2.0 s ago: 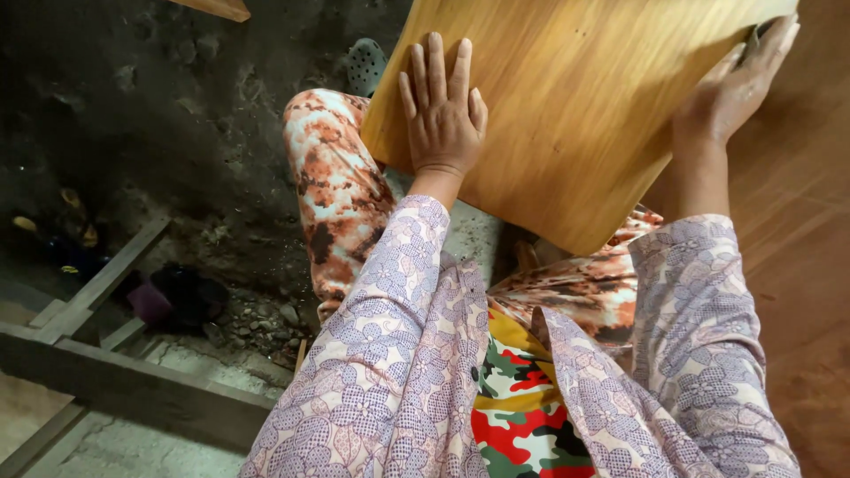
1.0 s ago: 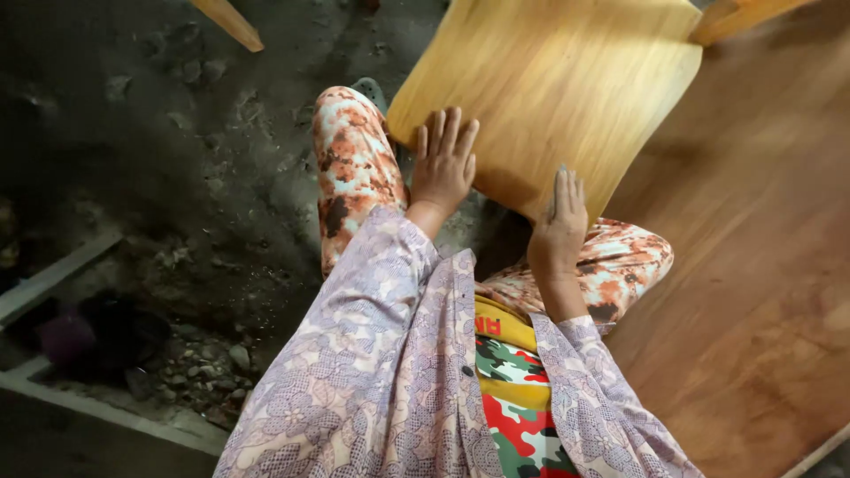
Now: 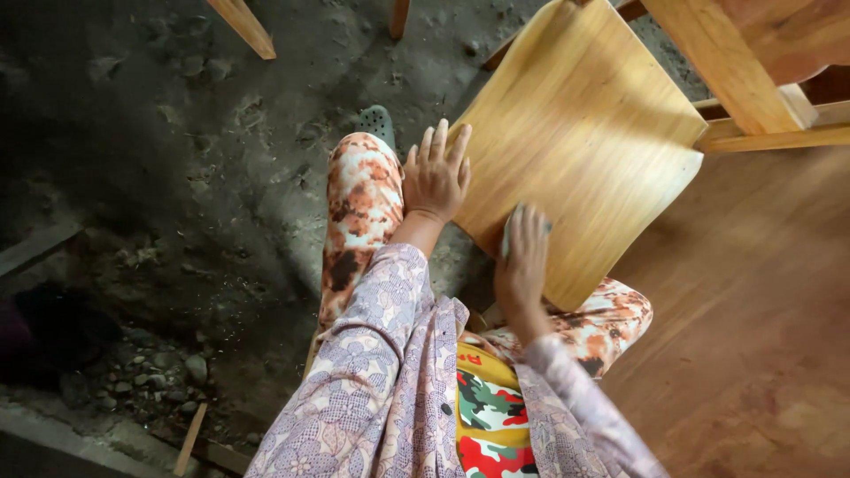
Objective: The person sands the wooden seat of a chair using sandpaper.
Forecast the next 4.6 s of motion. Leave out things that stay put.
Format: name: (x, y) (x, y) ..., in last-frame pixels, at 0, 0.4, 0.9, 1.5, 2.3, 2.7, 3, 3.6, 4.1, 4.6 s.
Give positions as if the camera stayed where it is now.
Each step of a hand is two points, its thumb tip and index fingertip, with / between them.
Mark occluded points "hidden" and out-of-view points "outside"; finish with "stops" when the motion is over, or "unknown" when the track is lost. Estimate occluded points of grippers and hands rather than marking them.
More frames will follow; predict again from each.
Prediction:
folded gray sandpaper: (525, 228) (565, 149) (526, 214) (611, 90) (541, 182) (611, 63) (587, 102) (558, 149) (611, 43) (556, 209)
left hand: (466, 160)/(468, 125) (459, 161)/(465, 127) (469, 163)/(479, 144) (465, 161)/(479, 144) (460, 162)/(479, 143) (460, 162)/(478, 144) (460, 162)/(477, 146) (459, 159)/(477, 142) (459, 163)/(474, 145) (456, 167)/(471, 148)
right hand: (503, 243)/(514, 212) (546, 162)/(559, 131) (504, 229)/(518, 197) (588, 95)/(612, 62) (516, 188)/(534, 157) (583, 71)/(611, 36) (564, 106)/(589, 76) (532, 157)/(554, 126) (589, 45)/(610, 18) (528, 221)/(551, 196)

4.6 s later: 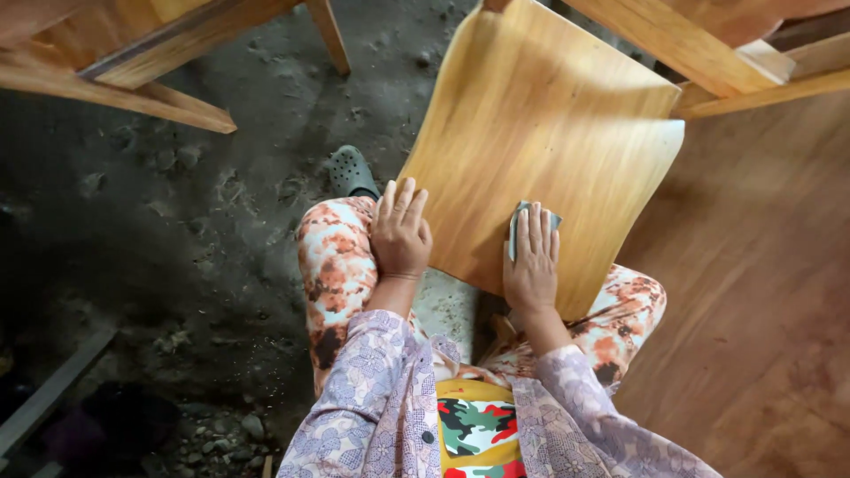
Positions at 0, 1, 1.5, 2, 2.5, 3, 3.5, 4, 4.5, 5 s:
folded gray sandpaper: (533, 224) (550, 206) (558, 174) (490, 233) (534, 56) (473, 158) (476, 61) (453, 114) (471, 132) (536, 27)
left hand: (415, 214)/(424, 192) (416, 208)/(428, 188) (421, 211)/(428, 187) (406, 190)/(391, 162) (406, 186)/(397, 170) stops
right hand: (506, 243)/(523, 212) (524, 215)/(542, 185) (535, 180)/(556, 152) (468, 251)/(474, 223) (517, 61)/(524, 33) (455, 176)/(456, 147) (460, 76)/(464, 41) (441, 128)/(435, 103) (455, 152)/(455, 121) (517, 35)/(525, 11)

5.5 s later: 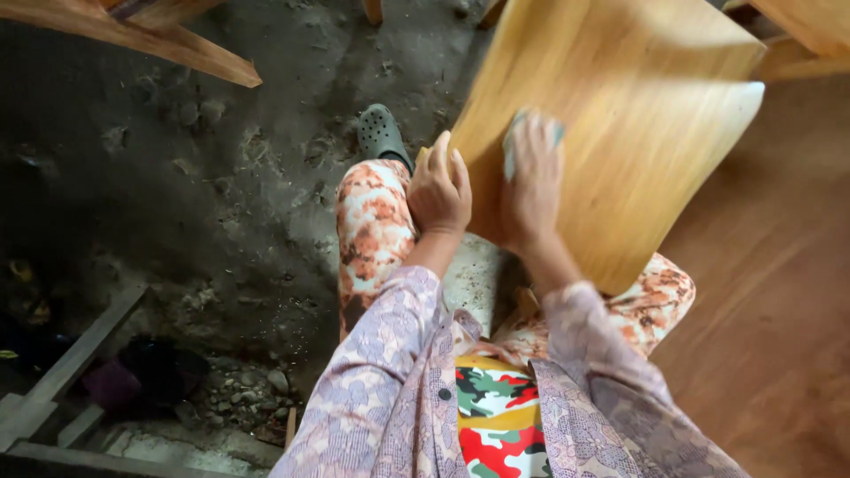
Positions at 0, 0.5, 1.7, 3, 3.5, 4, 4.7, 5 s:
folded gray sandpaper: (530, 139) (537, 265) (486, 236) (544, 184) (523, 242) (523, 230) (568, 173) (553, 251)
left hand: (455, 152)/(447, 130) (504, 247)/(489, 210) (484, 260)/(498, 231) (542, 204)/(554, 163) (517, 275)/(539, 246) (525, 276)/(550, 231) (576, 198)/(590, 173) (546, 285)/(575, 257)
right hand: (514, 170)/(517, 125) (543, 267)/(541, 257) (636, 245)/(670, 245) (663, 237)/(633, 248) (665, 239)/(636, 243) stops

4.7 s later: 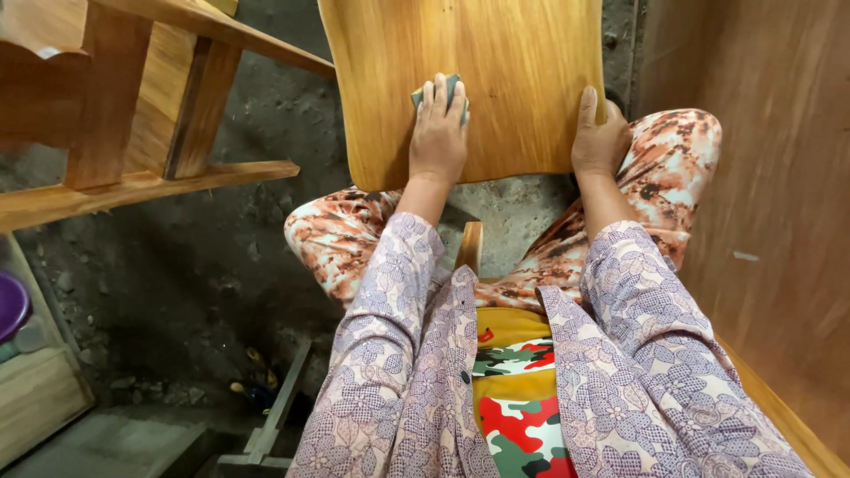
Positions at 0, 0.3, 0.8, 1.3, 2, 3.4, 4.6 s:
folded gray sandpaper: (440, 98) (457, 172) (462, 66) (477, 125) (499, 157) (443, 29) (401, 98)
left hand: (466, 113)/(460, 85) (477, 206)/(478, 166) (486, 90)/(482, 55) (499, 146)/(503, 116) (513, 184)/(524, 152) (467, 50)/(465, 19) (423, 113)/(420, 88)

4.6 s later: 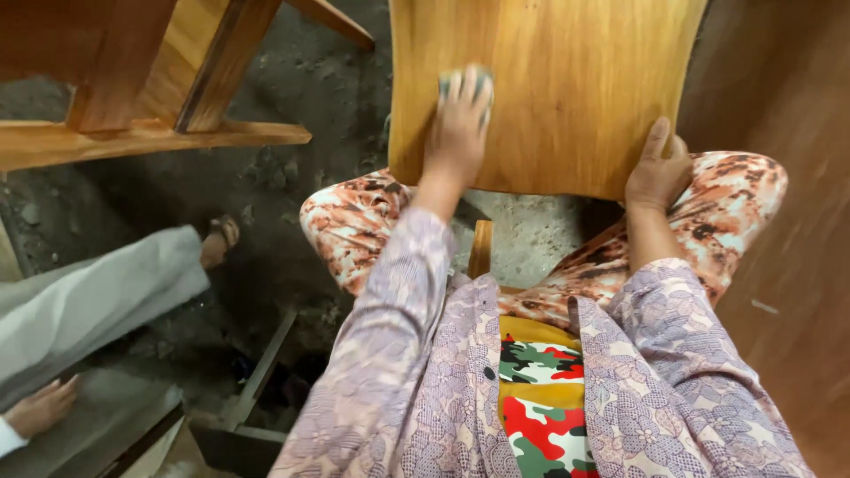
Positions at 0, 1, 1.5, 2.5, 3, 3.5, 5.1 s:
folded gray sandpaper: (466, 90) (441, 155) (454, 56) (414, 56) (414, 128) outside hidden
left hand: (486, 110)/(489, 83) (461, 177)/(462, 151) (474, 75)/(476, 46) (434, 80)/(434, 46) (433, 144)/(434, 116) outside unknown
right hand: (664, 120)/(649, 148) (664, 118)/(652, 151) (663, 119)/(657, 161) (666, 115)/(655, 154) (665, 117)/(651, 147) (667, 114)/(655, 153) (669, 111)/(656, 130)

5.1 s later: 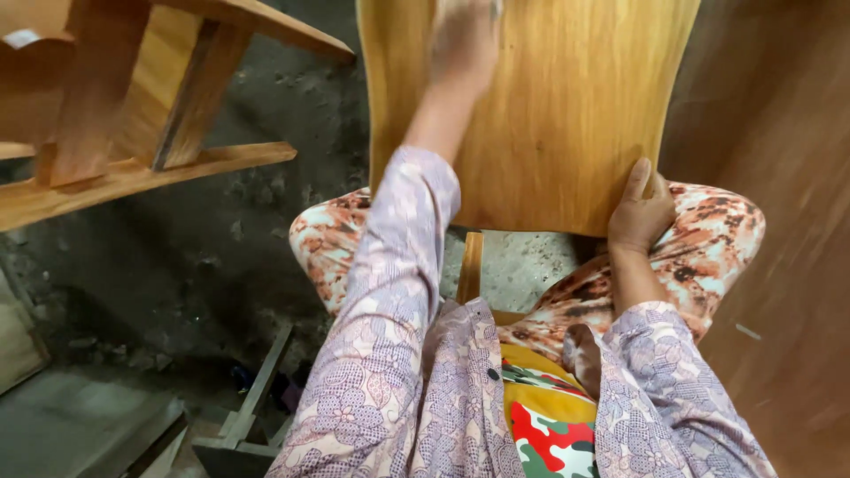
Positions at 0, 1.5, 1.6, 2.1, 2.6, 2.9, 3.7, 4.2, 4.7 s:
folded gray sandpaper: hidden hidden (526, 66) (534, 166) hidden hidden (499, 251) (381, 241) (364, 180)
right hand: (645, 160)/(634, 173) (650, 161)/(640, 171) (650, 164)/(641, 173) (676, 179)/(641, 183) (674, 172)/(647, 198) (664, 180)/(639, 198) (637, 177)/(620, 179) (643, 178)/(629, 174) (647, 181)/(633, 186)

